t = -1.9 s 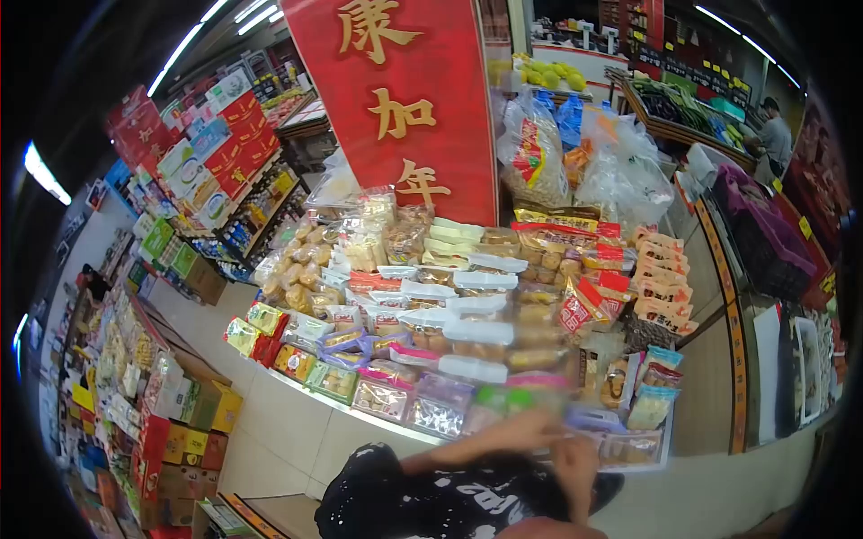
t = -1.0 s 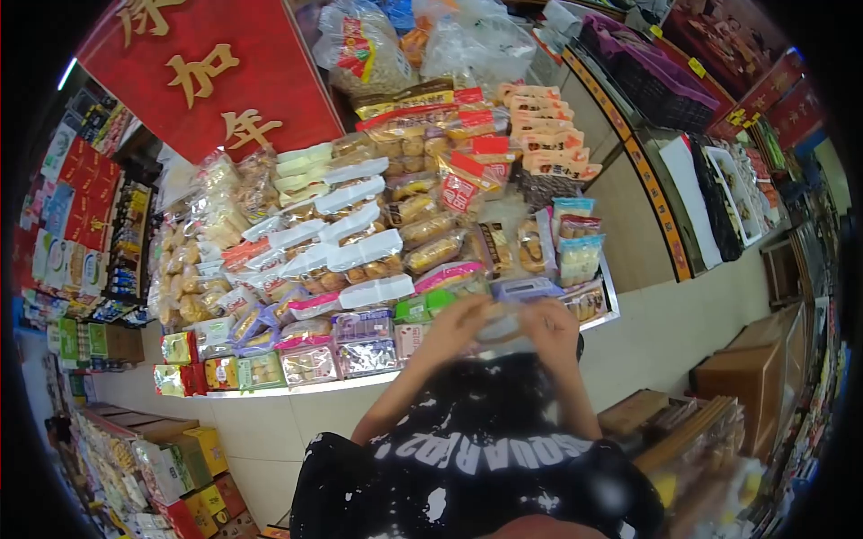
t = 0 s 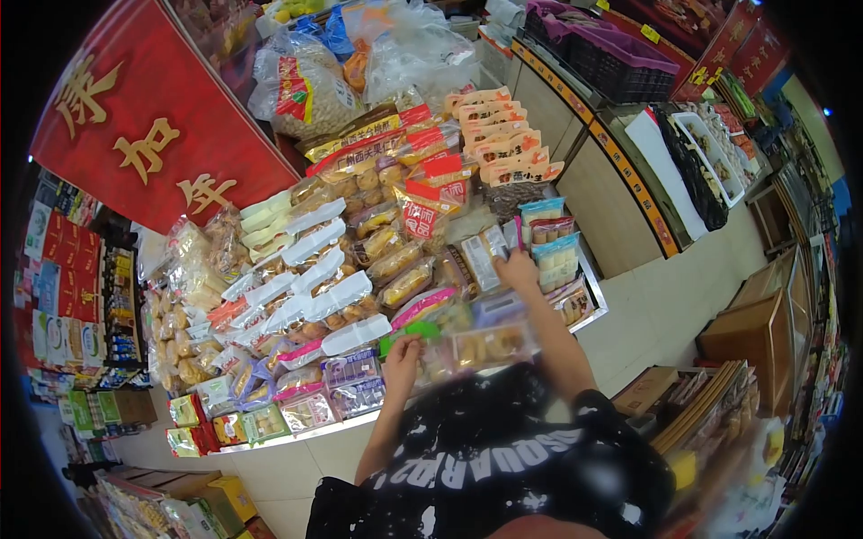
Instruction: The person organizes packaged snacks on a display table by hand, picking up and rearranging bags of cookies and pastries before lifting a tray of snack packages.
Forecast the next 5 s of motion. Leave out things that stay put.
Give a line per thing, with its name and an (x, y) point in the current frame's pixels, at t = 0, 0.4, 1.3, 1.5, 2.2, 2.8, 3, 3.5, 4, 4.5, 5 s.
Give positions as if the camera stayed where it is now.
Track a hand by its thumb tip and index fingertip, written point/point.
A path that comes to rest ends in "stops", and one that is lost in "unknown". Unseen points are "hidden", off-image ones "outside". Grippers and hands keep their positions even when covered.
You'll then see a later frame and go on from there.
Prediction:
clear pastry packet with white label: (484, 256) hidden hidden hidden (523, 232) (450, 264) hidden hidden hidden (486, 258) (491, 251)
cake packet with brown label: (454, 271) (453, 254) (453, 257) (443, 264) (452, 267) (406, 298) (399, 303) (394, 308) (390, 318) (452, 262) (468, 236)
clear pastry bag with pink top: (502, 249) (503, 242) (495, 244) (476, 249) (483, 247) (491, 256) (493, 259) (481, 245) (475, 232) (521, 257) (517, 265)
left hand: (416, 342)/(419, 336) (459, 267)/(432, 249) (486, 276)/(464, 249) (475, 280)/(443, 275) (472, 283)/(452, 279) (420, 325)/(398, 315) (425, 326)/(402, 313) (415, 324)/(398, 315) (410, 331)/(393, 323) (442, 293)/(432, 268) (483, 269)/(465, 240)
right hand: (503, 256)/(515, 253) (501, 249)/(514, 238) (514, 255)/(513, 250) (499, 240)/(503, 233) (541, 248)/(547, 250) (459, 284)/(465, 282) (489, 266)/(496, 268) (471, 253)/(483, 246) (456, 250)/(471, 239) (494, 253)/(514, 255) (488, 271)/(511, 255)

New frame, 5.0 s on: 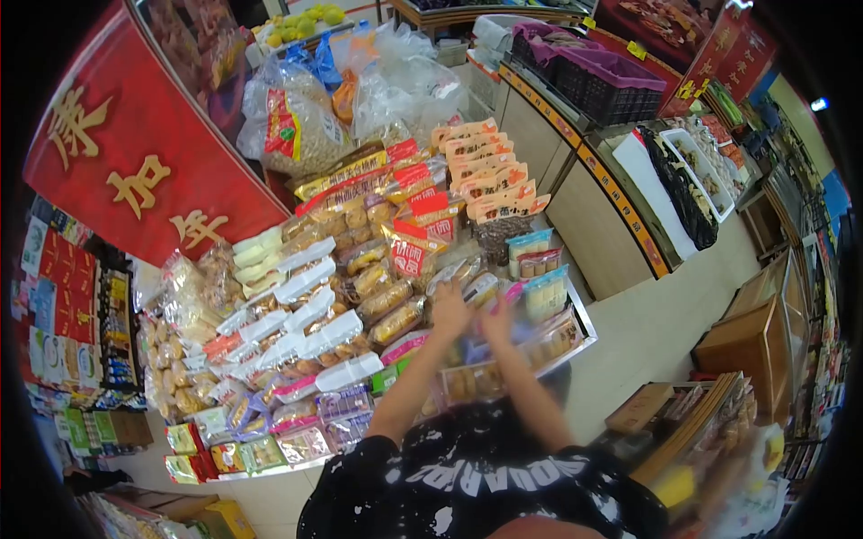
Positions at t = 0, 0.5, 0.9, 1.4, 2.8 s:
clear pastry packet with white label: (479, 288) (479, 301) (479, 311) (480, 325) (478, 328)
cake packet with brown label: (456, 274) (453, 268) (454, 276) (473, 305) (472, 302)
clear pastry bag with pink top: (506, 299) (496, 306) (506, 283) (465, 272) (465, 272)
left hand: (471, 305)/(453, 278) (464, 298)/(449, 266) (476, 323)/(471, 297) (459, 316)/(458, 300) (321, 473)/(314, 477)
right hand: (476, 308)/(499, 290) (477, 316)/(499, 288) (492, 295)/(520, 268) (486, 317)/(487, 304) (525, 363)/(525, 358)

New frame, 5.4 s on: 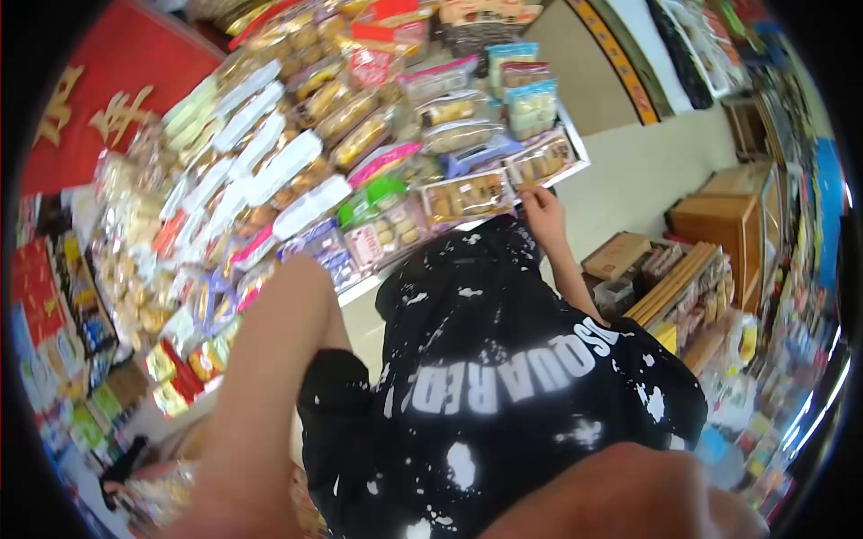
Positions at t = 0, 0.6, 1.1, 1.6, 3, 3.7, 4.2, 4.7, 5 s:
right hand: (526, 193)/(520, 191) (529, 190)/(528, 204) (528, 212)/(530, 204) (521, 200)/(521, 198) (565, 210)/(573, 199) (527, 181)/(528, 181) (544, 180)/(530, 169) (552, 194)/(535, 171) (525, 200)/(517, 178)

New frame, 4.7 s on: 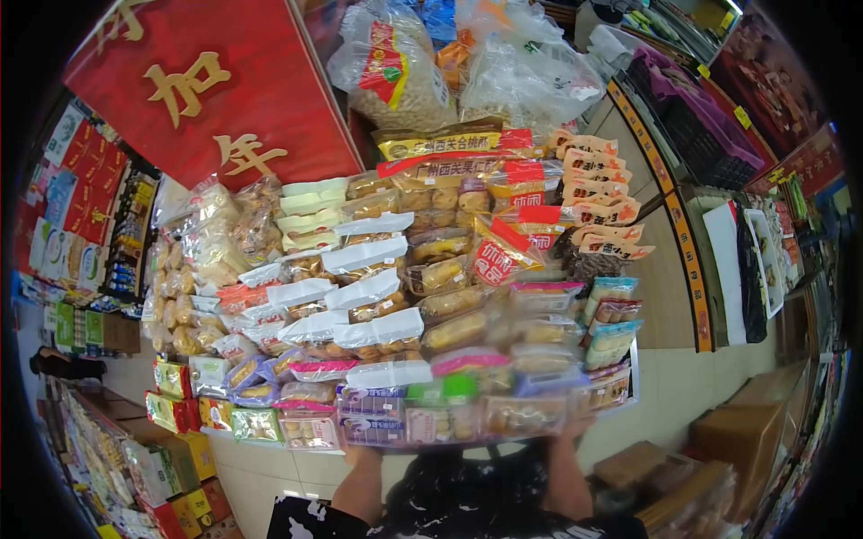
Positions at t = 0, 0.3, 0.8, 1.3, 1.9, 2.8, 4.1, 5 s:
left hand: (359, 412)/(351, 398) (359, 412)/(353, 401) (353, 414)/(353, 408) (351, 418)/(354, 413) (348, 414)/(355, 411) (346, 425)/(354, 420) stops
right hand: (595, 418)/(588, 393) (569, 414)/(570, 394) (564, 428)/(579, 402) (574, 413)/(590, 403) (582, 412)/(578, 405) (590, 409)/(585, 396) (588, 407)/(584, 407) (570, 405)/(584, 397)

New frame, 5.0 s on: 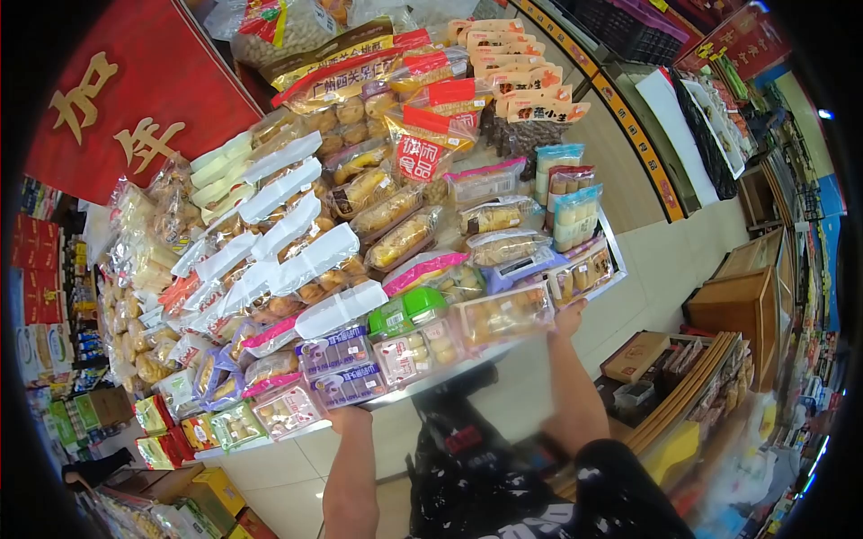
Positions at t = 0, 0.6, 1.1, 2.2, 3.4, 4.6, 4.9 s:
left hand: (321, 392)/(326, 388) (314, 392)/(330, 392) (313, 390)/(329, 389) (309, 393)/(326, 387) (313, 402)/(327, 394) (304, 371)/(319, 366) (301, 366)/(316, 361)
right hand: (555, 299)/(567, 287) (577, 296)/(570, 300) (556, 301)/(570, 289) (555, 295)/(574, 295) (581, 292)/(579, 282) (554, 304)/(584, 307) (557, 302)/(570, 286)

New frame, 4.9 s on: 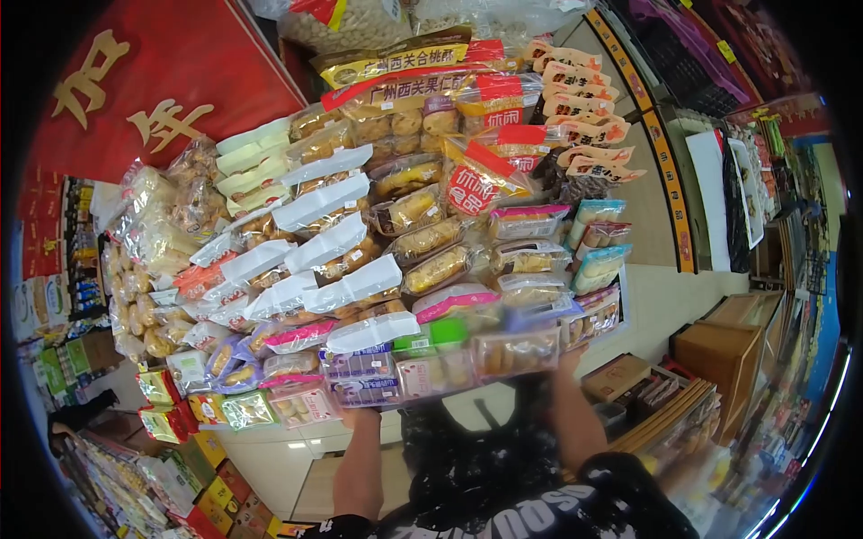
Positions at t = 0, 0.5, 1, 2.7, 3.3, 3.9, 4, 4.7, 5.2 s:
clear pastry packet with white label: (533, 288) (533, 288) (533, 288) (533, 288) (519, 290) (536, 268) (544, 264) (524, 278) (524, 278)
left hand: (327, 375)/(338, 366) (329, 380)/(338, 369) (333, 390)/(337, 371) (340, 406)/(343, 395) (446, 392)/(419, 398) (533, 345)/(514, 335) (543, 325)/(523, 315) (522, 267)/(505, 270) (536, 284)/(519, 280)
right hand: (561, 336)/(576, 323) (571, 332)/(579, 330) (584, 333)/(602, 323) (609, 315)/(609, 307) (547, 304)/(543, 281) (580, 291)/(578, 266) (593, 288)/(590, 263) (591, 325)/(583, 314) (562, 264)/(560, 253)

